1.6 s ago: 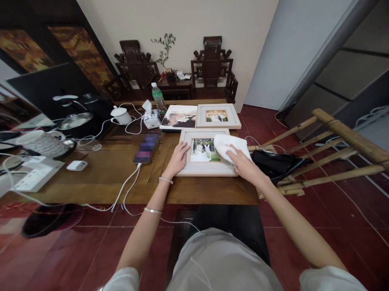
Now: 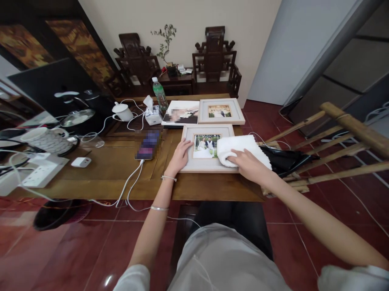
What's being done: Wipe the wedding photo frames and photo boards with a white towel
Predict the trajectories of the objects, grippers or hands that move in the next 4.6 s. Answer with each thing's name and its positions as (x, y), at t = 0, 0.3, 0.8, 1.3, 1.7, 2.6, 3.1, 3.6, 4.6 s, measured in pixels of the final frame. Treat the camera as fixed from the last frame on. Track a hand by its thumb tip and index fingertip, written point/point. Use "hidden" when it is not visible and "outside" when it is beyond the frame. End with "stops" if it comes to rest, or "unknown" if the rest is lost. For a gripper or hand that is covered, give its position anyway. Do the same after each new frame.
white towel: (241, 150) (235, 130) (241, 160) (228, 127) (232, 148) (230, 142) (227, 138) (226, 147) (224, 146)
right hand: (242, 163)/(227, 159) (234, 142)/(222, 138) (246, 174)/(227, 173) (229, 139)/(217, 134) (231, 164)/(217, 161) (230, 157)/(217, 154) (225, 151)/(212, 144) (225, 160)/(212, 158) (220, 160)/(208, 157)

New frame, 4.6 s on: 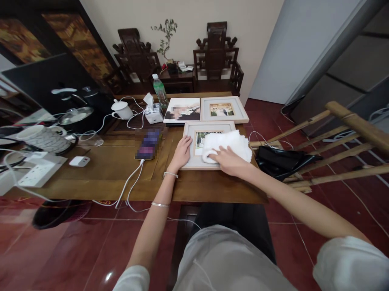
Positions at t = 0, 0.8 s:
white towel: (227, 146) (206, 131)
left hand: (190, 146)/(195, 140) (189, 141)/(189, 133)
right hand: (223, 160)/(210, 157) (198, 145)/(193, 143)

